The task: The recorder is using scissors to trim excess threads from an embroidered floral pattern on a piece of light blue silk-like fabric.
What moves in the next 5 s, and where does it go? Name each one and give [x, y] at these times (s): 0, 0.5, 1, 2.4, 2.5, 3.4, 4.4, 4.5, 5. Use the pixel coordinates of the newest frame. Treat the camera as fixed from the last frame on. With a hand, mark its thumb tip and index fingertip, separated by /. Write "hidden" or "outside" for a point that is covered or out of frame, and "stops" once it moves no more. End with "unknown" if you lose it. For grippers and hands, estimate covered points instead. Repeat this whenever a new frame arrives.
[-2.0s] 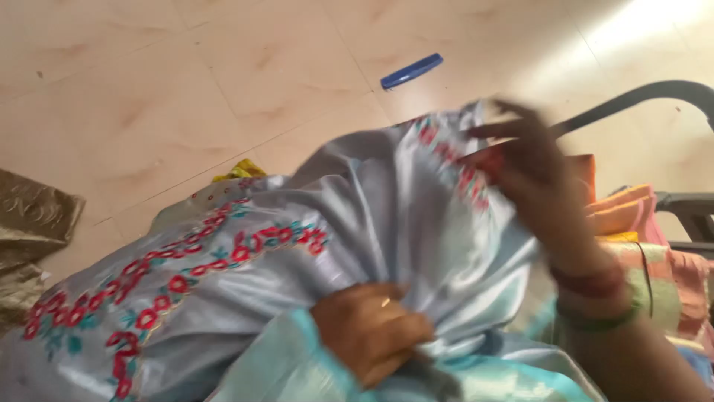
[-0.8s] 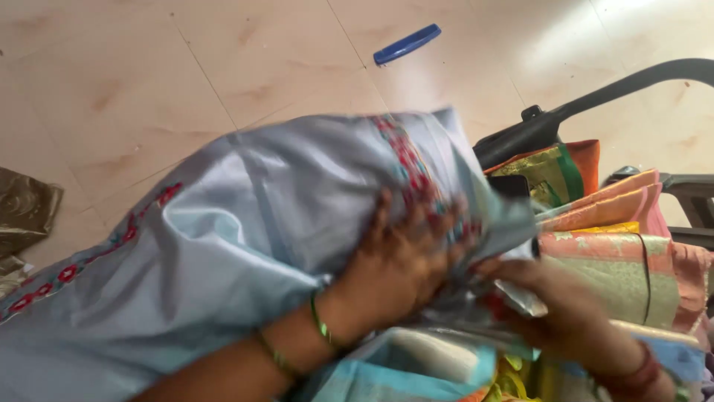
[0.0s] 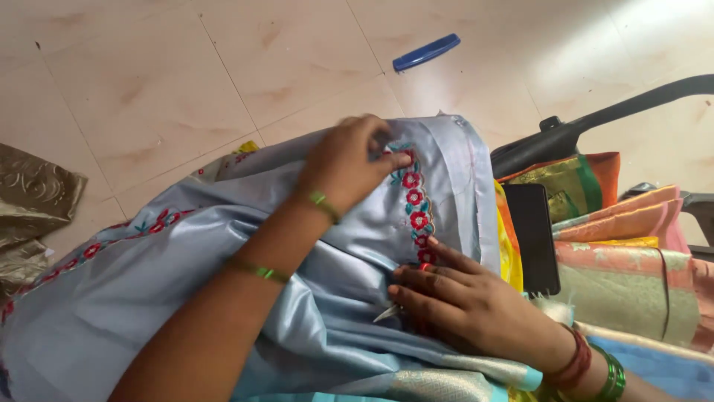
light blue embroidered silk fabric: [312, 268] [343, 236] [294, 233] [333, 282] [338, 285] [270, 255] [270, 262] stops
small red-handled scissors: [407, 301] [388, 291] [529, 222] [495, 223] [497, 223] [474, 197] [454, 189] [449, 181] [469, 125]
left hand: [401, 147]/[381, 124] [468, 30]/[461, 22] [462, 233]/[461, 179] [470, 190]/[470, 188] [469, 189]/[470, 187] [446, 233]/[405, 136] [450, 232]/[385, 130] [450, 234]/[385, 131] [446, 236]/[388, 133]
right hand: [418, 319]/[392, 291] [395, 313]/[375, 285] [510, 243]/[521, 195] [518, 237]/[493, 215] [524, 237]/[502, 219] [493, 215]/[480, 194] [470, 209]/[456, 192] [465, 202]/[450, 184] [469, 160]/[469, 131]

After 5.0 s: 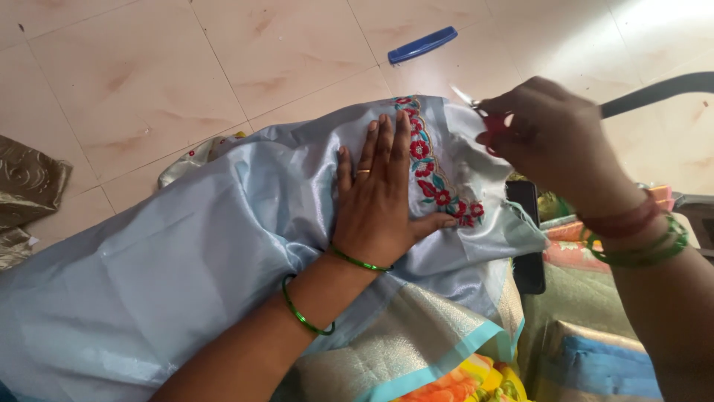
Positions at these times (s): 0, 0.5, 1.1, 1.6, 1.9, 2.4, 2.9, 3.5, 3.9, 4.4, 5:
light blue embroidered silk fabric: [273, 246] [276, 241] [271, 224] [271, 227] [289, 233] [306, 228] [307, 216] [346, 263] [345, 255] [304, 206] [302, 204]
small red-handled scissors: [482, 112] [486, 196] [476, 199] [472, 217] [526, 184] [646, 110] [491, 219] [491, 218] [503, 221] [486, 221] [487, 215]
left hand: [454, 224]/[400, 117] [424, 182]/[437, 169] [432, 170]/[438, 167] [434, 172]/[438, 171] [470, 314]/[475, 260] [484, 369]/[485, 344] [457, 180]/[485, 156] [458, 181]/[462, 188] [469, 175]/[472, 170] [454, 213]/[484, 150] [455, 215]/[484, 148]
right hand: [480, 147]/[481, 117] [510, 219]/[491, 189] [493, 216]/[480, 190] [479, 233]/[465, 212] [567, 228]/[555, 186] [602, 110]/[607, 85] [498, 251]/[495, 214] [509, 237]/[493, 211] [512, 255]/[502, 216] [482, 252]/[488, 217] [486, 246]/[493, 213]

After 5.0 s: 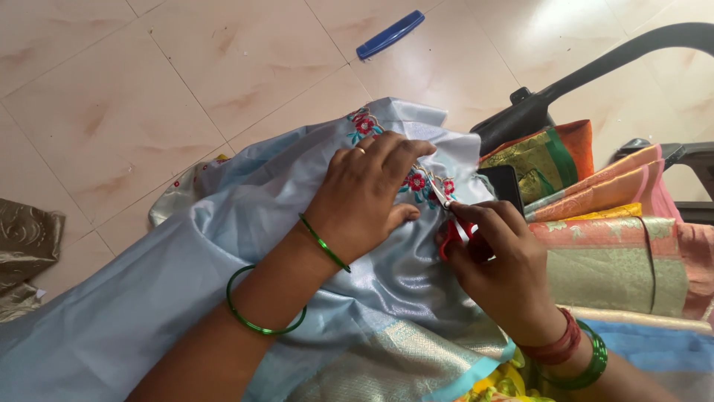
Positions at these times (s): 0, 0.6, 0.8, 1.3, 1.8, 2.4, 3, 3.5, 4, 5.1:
light blue embroidered silk fabric: [257, 234] [254, 243] [251, 243] [252, 241] [253, 242] [266, 255] [253, 270] [251, 275] [247, 283] [247, 282]
small red-handled scissors: [450, 212] [449, 218] [437, 210] [536, 178] [443, 201] [456, 205] [452, 205] [437, 206] [435, 213] [420, 200]
left hand: [417, 217]/[429, 149] [418, 221]/[420, 144] [420, 218]/[420, 140] [420, 214]/[420, 137] [419, 215]/[415, 141] [408, 295]/[416, 288] [421, 294]/[422, 237] [416, 298]/[426, 248] stops
right hand: [454, 243]/[454, 210] [455, 249]/[457, 213] [445, 238]/[438, 204] [523, 187]/[538, 157] [452, 227]/[440, 199] [476, 205]/[467, 168] [484, 228]/[453, 204] [463, 228]/[434, 208] [478, 216]/[435, 203] [450, 214]/[422, 201]

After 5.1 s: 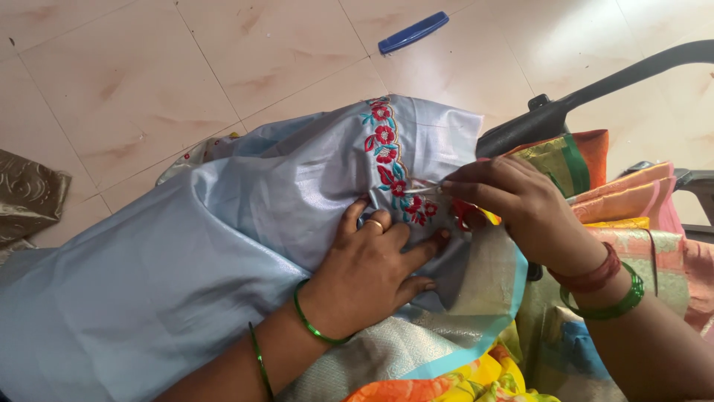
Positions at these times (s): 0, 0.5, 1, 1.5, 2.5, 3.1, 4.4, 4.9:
light blue embroidered silk fabric: [268, 251] [261, 239] [278, 229] [280, 226] [277, 225] [276, 225] [273, 225] [271, 230]
small red-handled scissors: [446, 190] [487, 202] [471, 221] [466, 217] [472, 223] [466, 215] [452, 216] [525, 211]
left hand: [430, 287]/[445, 240] [418, 226]/[424, 198] [431, 198]/[428, 194] [436, 202]/[432, 187] [428, 195]/[421, 187] [443, 209]/[441, 165] [421, 192]/[423, 175] [430, 181]/[393, 155]
right hand: [474, 206]/[449, 190] [499, 221]/[488, 182] [484, 260]/[475, 218] [479, 256]/[471, 215] [488, 252]/[480, 215] [476, 254]/[472, 212] [474, 255]/[457, 210] [529, 232]/[534, 189]

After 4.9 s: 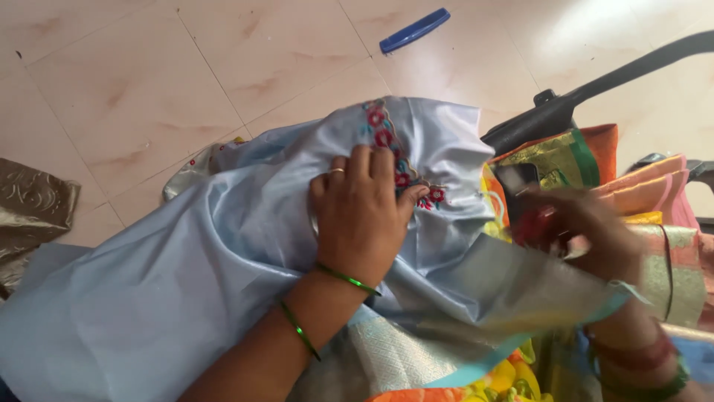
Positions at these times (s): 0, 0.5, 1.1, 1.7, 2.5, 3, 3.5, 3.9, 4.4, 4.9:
light blue embroidered silk fabric: [268, 246] [260, 250] [226, 247] [220, 249] [216, 254] [226, 254] [230, 254] [229, 256] [232, 255] [235, 254]
small red-handled scissors: [524, 218] [448, 221] [428, 215] [420, 208] [435, 199] [440, 202] [430, 201] [432, 202] [458, 193] [436, 216]
left hand: [426, 190]/[388, 166] [405, 171]/[380, 167] [370, 183]/[377, 148] [366, 187]/[374, 146] [355, 181]/[372, 160] [375, 192]/[377, 161] [383, 205]/[382, 161] [387, 207]/[374, 154] [393, 209]/[381, 157] [383, 203]/[370, 155]
right hand: [529, 239]/[533, 195] [452, 264]/[456, 215] [431, 259]/[436, 213] [435, 248]/[429, 201] [441, 231]/[443, 190] [444, 231]/[447, 194] [437, 233]/[438, 190] [444, 231]/[436, 195] [462, 212]/[463, 181] [448, 254]/[445, 209]

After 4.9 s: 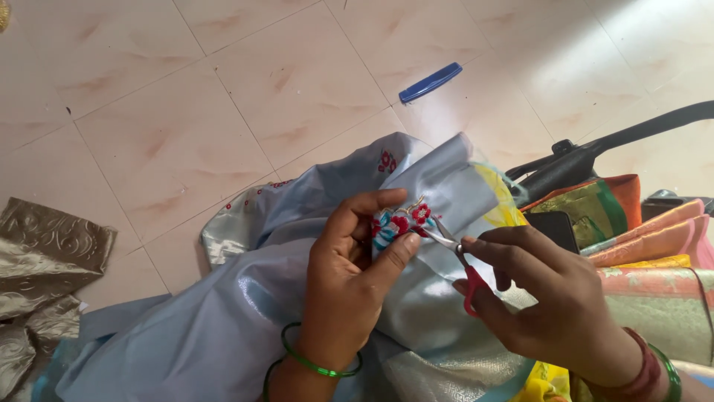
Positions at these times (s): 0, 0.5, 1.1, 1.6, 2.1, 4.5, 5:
light blue embroidered silk fabric: [277, 285] [273, 289] [278, 290] [276, 291] [280, 288] [303, 324] [274, 339]
small red-handled scissors: [460, 250] [471, 230] [472, 232] [460, 239] [644, 135] [425, 160] [441, 100]
left hand: [414, 238]/[401, 195] [408, 242]/[418, 205] [410, 253]/[421, 200] [413, 250]/[421, 196] [410, 250]/[409, 191] unknown
right hand: [471, 286]/[469, 245] [486, 249]/[476, 226] [487, 253]/[478, 232] [481, 269]/[466, 237] [586, 180]/[600, 136] [431, 169]/[430, 142] [443, 112]/[442, 98]

